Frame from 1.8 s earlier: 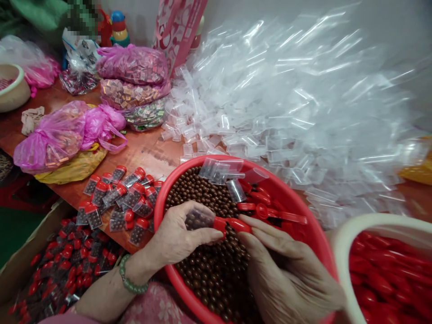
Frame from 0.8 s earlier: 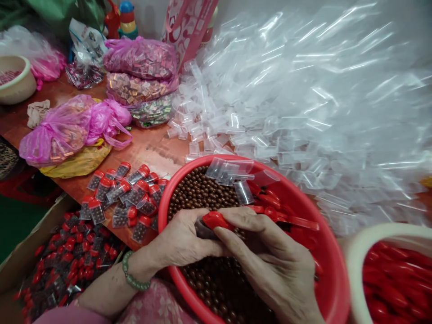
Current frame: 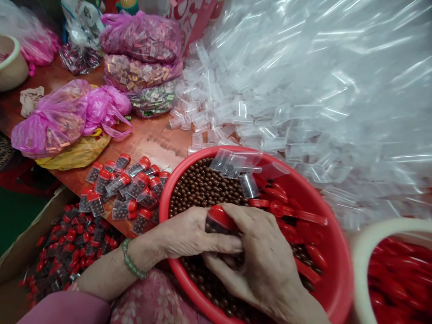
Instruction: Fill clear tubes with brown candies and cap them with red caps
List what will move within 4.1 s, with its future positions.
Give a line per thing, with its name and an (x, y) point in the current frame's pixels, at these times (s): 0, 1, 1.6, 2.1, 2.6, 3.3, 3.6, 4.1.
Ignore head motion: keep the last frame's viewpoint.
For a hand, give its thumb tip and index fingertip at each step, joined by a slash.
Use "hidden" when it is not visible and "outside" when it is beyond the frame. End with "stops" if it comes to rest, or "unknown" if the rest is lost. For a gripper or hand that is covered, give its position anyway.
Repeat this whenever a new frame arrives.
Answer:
clear plastic tube: (217, 226) hidden (123, 206) stops
red cap: (222, 216) hidden (133, 207) stops
clear plastic tube: (248, 185) (248, 185) (248, 181) hidden hidden (233, 249) (220, 223) (231, 218)
right hand: (209, 238)/(213, 207) (222, 257)/(210, 239) (243, 185)/(245, 171) (217, 197)/(222, 203) (207, 208)/(223, 226) unknown

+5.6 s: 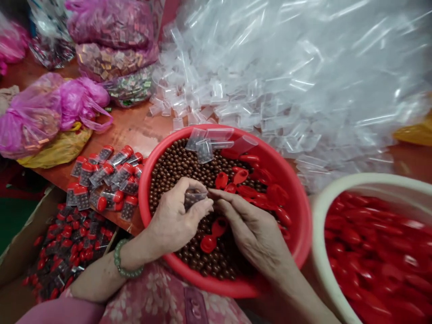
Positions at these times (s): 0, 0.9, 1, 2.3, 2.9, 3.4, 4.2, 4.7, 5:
clear plastic tube: (195, 199) (192, 205) (198, 206) (201, 210) (206, 218) (202, 205) (205, 227) (210, 217) (213, 216)
red cap: (213, 236) (232, 220) (247, 219) (236, 205) (209, 203) (205, 192) (203, 201) (236, 192) (251, 189)
left hand: (212, 204)/(207, 198) (207, 205)/(209, 201) (215, 211)/(216, 202) (216, 213)/(217, 214) (228, 227)/(236, 232) (226, 218)/(223, 223) (219, 207)/(224, 230) (230, 232)/(233, 225) (225, 224)/(239, 210)
right hand: (220, 205)/(206, 195) (232, 225)/(226, 219) (245, 221)/(246, 211) (239, 207)/(235, 199) (219, 210)/(214, 196) (213, 210)/(202, 185) (195, 239)/(194, 193) (233, 193)/(223, 178) (249, 192)/(243, 174)

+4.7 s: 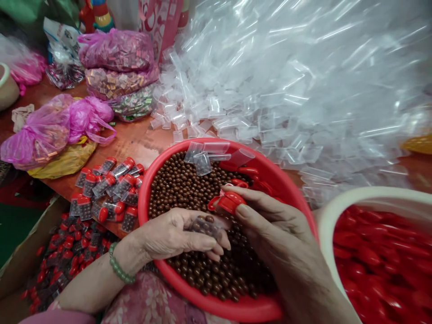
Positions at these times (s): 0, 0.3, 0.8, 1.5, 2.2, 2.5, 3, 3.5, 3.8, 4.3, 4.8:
clear plastic tube: (205, 229) (209, 227) (204, 212) (199, 216) (198, 210) (196, 212) (195, 210) (183, 206) (178, 202) (188, 209) (193, 213)
red cap: (230, 203) (243, 201) (240, 204) (210, 210) (201, 202) (202, 203) (203, 201) (196, 198) (193, 194) (196, 199) (204, 203)
left hand: (222, 244)/(229, 238) (221, 236)/(236, 222) (220, 225)/(229, 218) (226, 232)/(234, 237) (200, 215)/(205, 214) (209, 222)/(204, 221) (209, 222)/(204, 222) (209, 215)/(197, 217) (202, 210)/(193, 217) (205, 218)/(197, 219) (209, 225)/(203, 224)
right hand: (228, 205)/(219, 190) (243, 204)/(238, 185) (237, 207)/(233, 189) (209, 217)/(200, 199) (206, 208)/(193, 194) (207, 210)/(194, 196) (207, 208)/(196, 191) (195, 210)/(198, 188) (196, 203)/(194, 191) (196, 204)/(191, 190) (201, 206)/(194, 204)

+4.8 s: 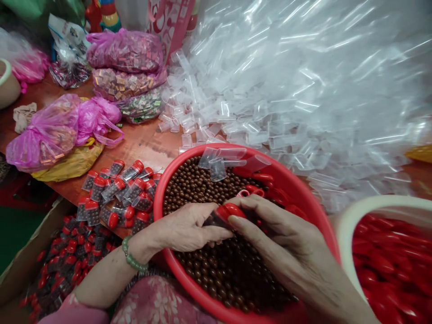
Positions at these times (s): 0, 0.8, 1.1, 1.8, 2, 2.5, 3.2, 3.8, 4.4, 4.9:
clear plastic tube: (215, 222) (209, 215) (206, 215) (207, 217) (208, 217) (208, 219) (215, 223) (219, 226) stops
red cap: (231, 213) (228, 207) (222, 208) (219, 210) (220, 210) (220, 211) (224, 217) (227, 220) (227, 225) (226, 224)
left hand: (236, 237)/(228, 235) (225, 230)/(221, 227) (228, 230)/(222, 228) (219, 226)/(213, 225) (222, 227)/(216, 226) (218, 229)/(214, 229) (216, 231)/(214, 231) (216, 232)/(213, 229) (217, 237)/(214, 240) (216, 236)/(214, 238)
right hand: (227, 217)/(220, 214) (229, 211)/(223, 200) (222, 211)/(217, 202) (221, 216)/(212, 207) (222, 217)/(210, 204) (219, 216)/(210, 218) (220, 219)/(210, 217) (227, 225)/(217, 223) (228, 226)/(216, 227) (228, 228)/(220, 232)

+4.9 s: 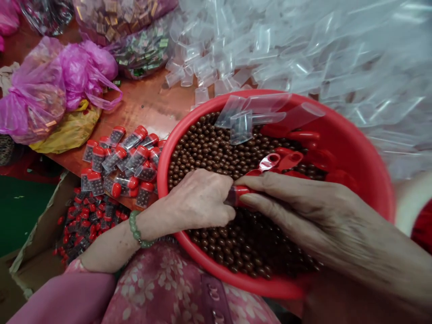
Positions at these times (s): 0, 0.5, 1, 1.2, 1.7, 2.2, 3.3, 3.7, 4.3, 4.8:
clear plastic tube: (230, 196) (230, 198) (221, 189) (220, 183) (240, 195) (236, 191) (264, 223) (298, 246) (294, 225) (312, 220)
red cap: (243, 192) (250, 193) (237, 179) (237, 169) (256, 170) (250, 168) (279, 201) (316, 222) (305, 194) (326, 201)
left hand: (227, 205)/(224, 207) (228, 209)/(224, 209) (229, 202)/(231, 202) (239, 206)/(233, 197) (242, 181)/(260, 206) (236, 144)/(259, 190) (279, 170)/(278, 219) (303, 176)/(324, 247) (365, 231)/(327, 225) (425, 248)/(359, 238)
right hand: (246, 196)/(234, 200) (249, 195)/(243, 208) (238, 185)/(231, 187) (237, 182)/(231, 156) (220, 195)/(254, 144) (234, 193)/(252, 142) (252, 222)/(273, 187) (276, 240)/(304, 201) (260, 237)/(312, 168) (298, 260)/(325, 180)

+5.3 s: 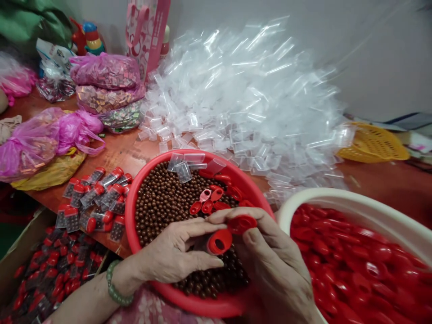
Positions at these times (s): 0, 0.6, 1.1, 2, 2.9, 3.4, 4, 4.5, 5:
clear plastic tube: (206, 243) (207, 257) (207, 248) (202, 242) (200, 247) (191, 238) (139, 219) hidden hidden
red cap: (224, 238) (213, 248) (209, 237) (209, 231) (209, 229) (198, 222) (147, 210) hidden hidden
clear plastic tube: (184, 172) (184, 172) (184, 172) (184, 172) (184, 172) (184, 172) (184, 172) (185, 171) (185, 189)
left hand: (234, 271)/(244, 228) (229, 285)/(234, 264) (224, 267)/(222, 256) (240, 269)/(208, 240) (185, 203)/(213, 259) (194, 201)/(204, 241) (145, 200)/(150, 225) (121, 185)/(123, 182) (177, 232)/(169, 208)
right hand: (243, 229)/(227, 220) (201, 268)/(207, 227) (194, 253)/(199, 223) (198, 252)/(206, 217) (185, 249)/(203, 214) (183, 246)/(201, 205) (184, 247)/(188, 219) (178, 175)/(180, 165) (175, 189)/(179, 188)

